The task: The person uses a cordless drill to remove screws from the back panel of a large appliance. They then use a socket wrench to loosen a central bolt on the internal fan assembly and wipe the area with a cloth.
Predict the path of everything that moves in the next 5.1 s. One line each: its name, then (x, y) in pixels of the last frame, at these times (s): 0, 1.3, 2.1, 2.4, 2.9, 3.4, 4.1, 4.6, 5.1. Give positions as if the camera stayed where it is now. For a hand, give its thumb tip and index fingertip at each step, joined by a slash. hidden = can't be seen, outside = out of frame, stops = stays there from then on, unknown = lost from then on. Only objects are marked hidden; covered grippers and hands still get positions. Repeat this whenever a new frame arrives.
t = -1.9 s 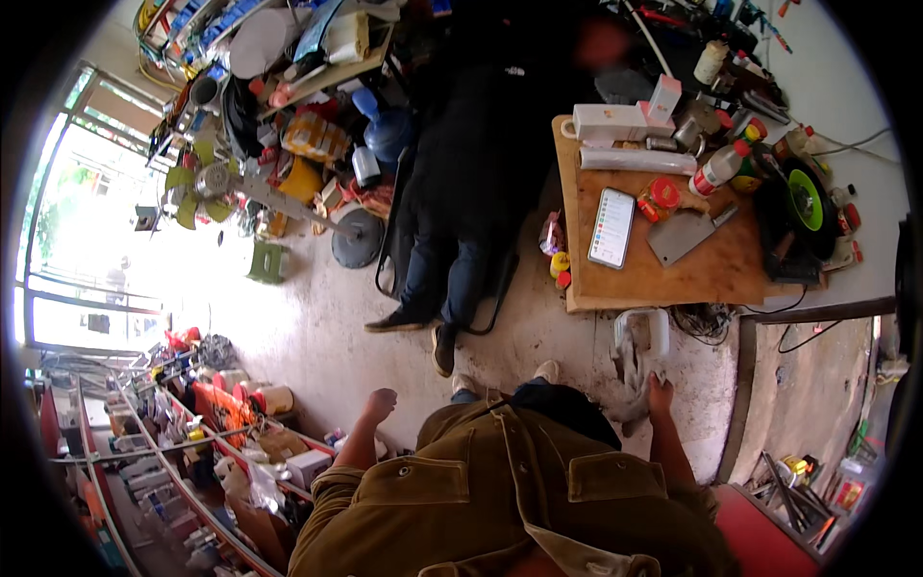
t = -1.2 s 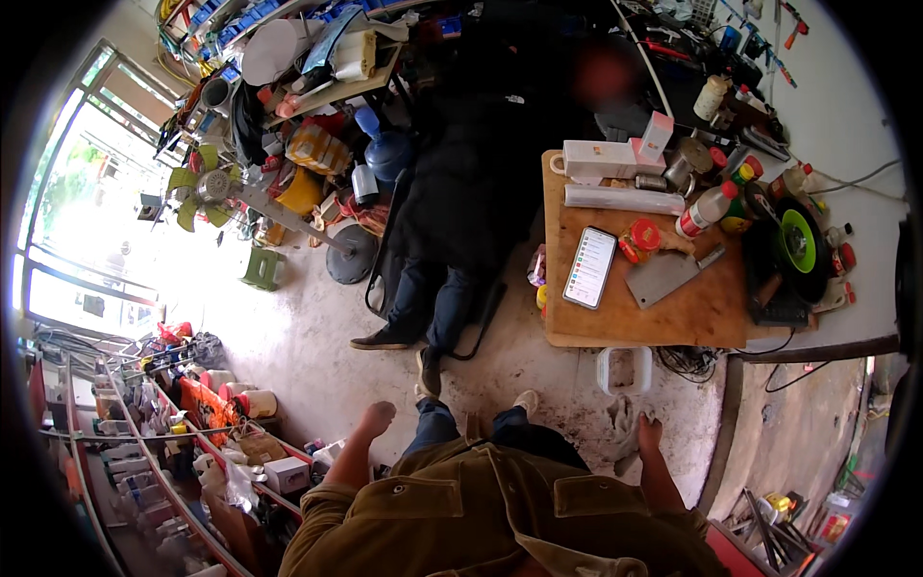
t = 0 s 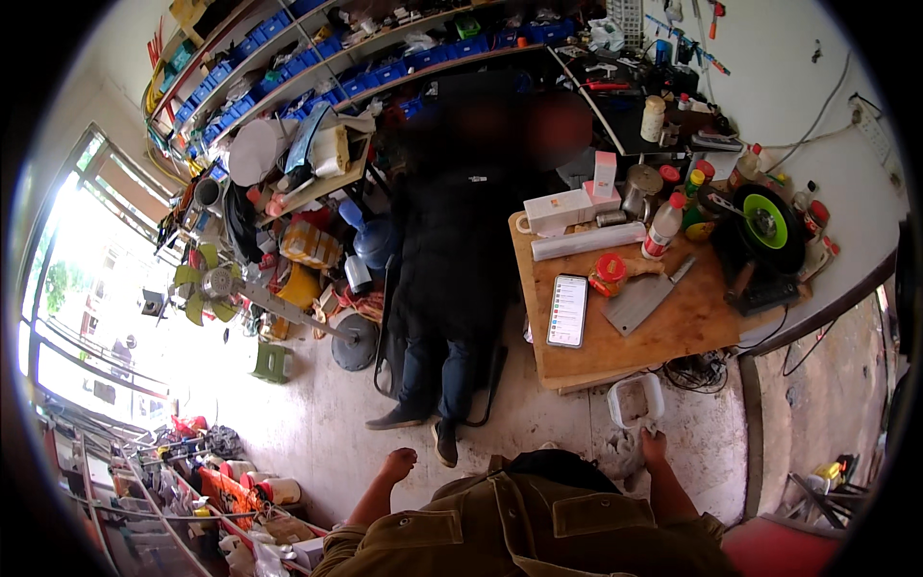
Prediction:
grey-white cloth rag: (622, 454) (633, 471) stops
right hand: (644, 430)/(648, 428) (653, 451)/(657, 452) stops

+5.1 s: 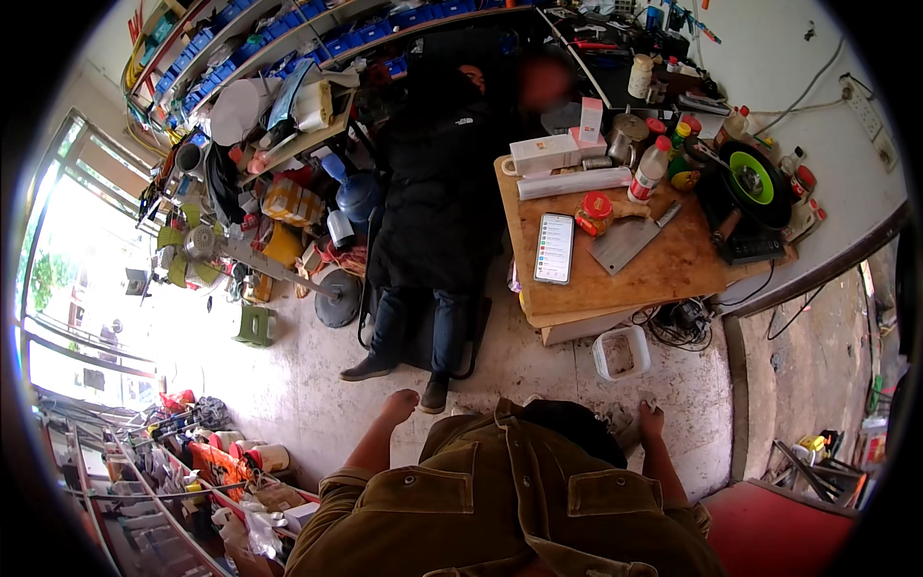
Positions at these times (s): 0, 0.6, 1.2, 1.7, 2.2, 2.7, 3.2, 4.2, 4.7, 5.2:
grey-white cloth rag: (625, 427) (627, 424) (627, 420) (629, 421) (628, 419) (626, 420) (703, 432) (655, 413) (647, 411) (641, 420)
right hand: (644, 402)/(646, 402) (643, 402)/(652, 401) (639, 399)/(650, 397) (641, 398)/(650, 395) (642, 398)/(650, 397) (645, 393)/(650, 392) (749, 430)/(751, 433) (674, 394)/(680, 391) (674, 390)/(674, 390) (666, 395)/(672, 397)

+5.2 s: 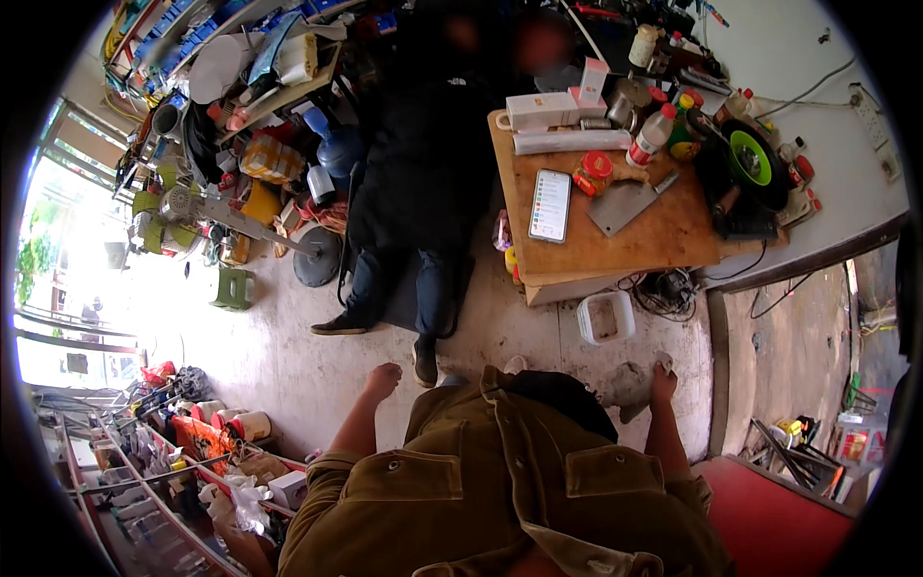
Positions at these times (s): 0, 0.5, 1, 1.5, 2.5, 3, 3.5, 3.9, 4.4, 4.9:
grey-white cloth rag: (632, 387) (623, 391) (568, 365) (529, 330) (349, 308) (247, 284) (186, 282) (187, 265) (143, 264) (142, 267)
left hand: (399, 371)/(401, 372) (388, 385)/(390, 384) (352, 432)/(356, 434) (348, 434)/(351, 433) (257, 443)/(262, 442) (227, 432)/(231, 432) (203, 426)/(207, 427) (149, 367)/(153, 367) (154, 380)/(157, 380) (129, 346)/(131, 347)
right hand: (658, 363)/(663, 366) (639, 358)/(644, 358) (577, 343)/(595, 335) (529, 305)/(546, 280) (337, 286)/(346, 273) (236, 277)/(241, 271) (186, 275)/(187, 271) (183, 264)/(187, 258) (138, 259)/(140, 256) (139, 257)/(140, 254)

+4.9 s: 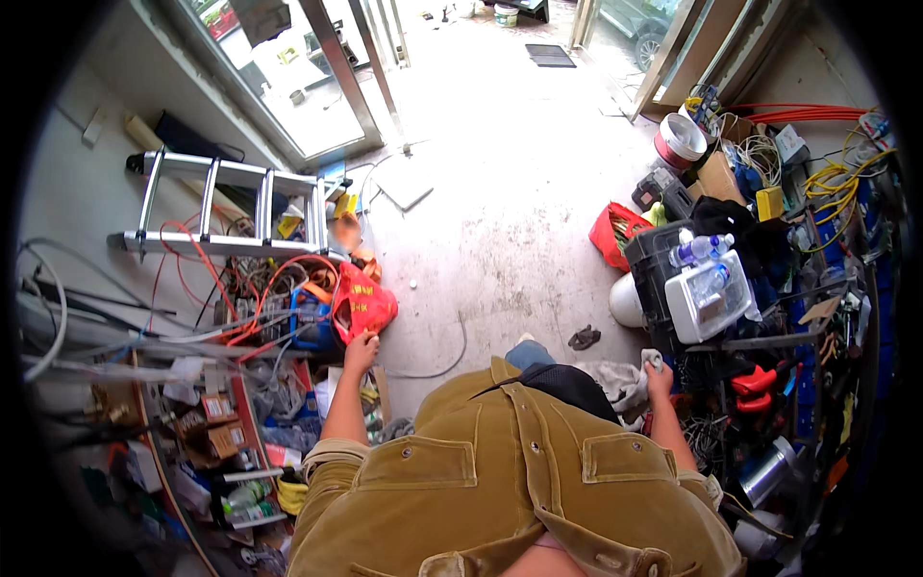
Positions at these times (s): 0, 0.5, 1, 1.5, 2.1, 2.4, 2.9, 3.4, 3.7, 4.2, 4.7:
grey-white cloth rag: (620, 385) (625, 176) (565, 77) outside outside outside outside outside outside outside outside
left hand: (377, 339)/(380, 339) (399, 237)/(402, 244) (406, 102)/(408, 107) (436, 54)/(435, 59) (439, 20)/(438, 24) outside outside outside outside outside (449, 0)/(448, 0)
right hand: (647, 365)/(651, 363) (627, 178)/(631, 179) (596, 86)/(601, 88) (519, 3)/(522, 2) outside outside outside outside outside outside outside

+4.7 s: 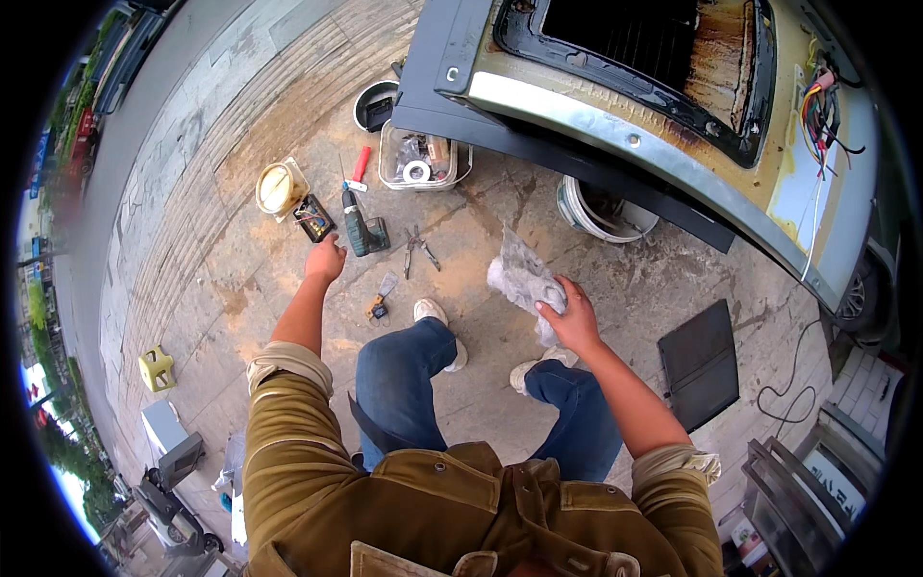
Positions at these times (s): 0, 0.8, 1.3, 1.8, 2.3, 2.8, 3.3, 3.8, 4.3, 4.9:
grey-white cloth rag: (525, 281) (459, 261) stops
teal and black cordless drill: (359, 226) (355, 228) (381, 251) (577, 278) (558, 274) (544, 261) (543, 254) (531, 256) stops
left hand: (343, 251)/(336, 240) (357, 217)/(347, 218) (348, 233)/(359, 227) (540, 235)/(548, 237) (566, 213)/(560, 168) (555, 199)/(555, 156) (503, 191)/(498, 150) (461, 99)/(484, 25) (407, 61)/(417, 28) (448, 153)/(429, 94)
right hand: (540, 306)/(558, 278) (486, 246)/(501, 211) (461, 270)/(457, 234) (556, 296)/(566, 277) (553, 269)/(561, 258) (535, 259)/(549, 246) (556, 261)/(569, 240) (541, 261)/(556, 245) (529, 252)/(547, 244) (535, 254)/(551, 243)

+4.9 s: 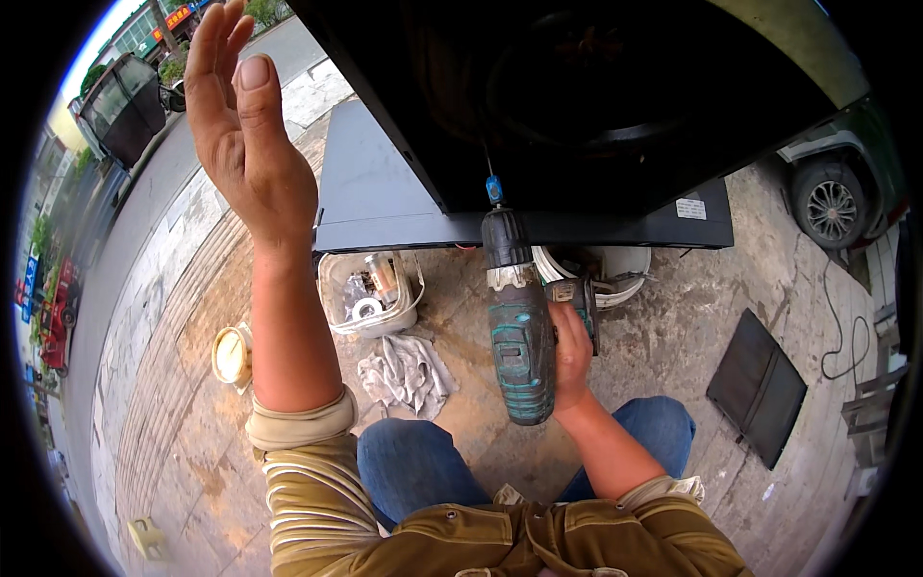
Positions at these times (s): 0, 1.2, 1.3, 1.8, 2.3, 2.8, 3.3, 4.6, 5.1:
teal and black cordless drill: (521, 336) (590, 353) (593, 354) (599, 349) (594, 338) (585, 329) (568, 323) (539, 325) (543, 327)
left hand: (261, 59)/(241, 3) (471, 107)/(477, 114) (472, 100)/(477, 109) (463, 102)/(470, 108) (478, 163)/(485, 167) (520, 172)/(525, 174) (543, 180)/(543, 170) (498, 196)/(493, 186) unknown
right hand: (520, 334)/(536, 308) (580, 350)/(577, 342) (583, 350)/(578, 343) (603, 346)/(588, 333) (594, 337)/(585, 326) (606, 319)/(591, 320) (574, 320)/(568, 323) (557, 329)/(566, 306) (553, 324)/(561, 311)

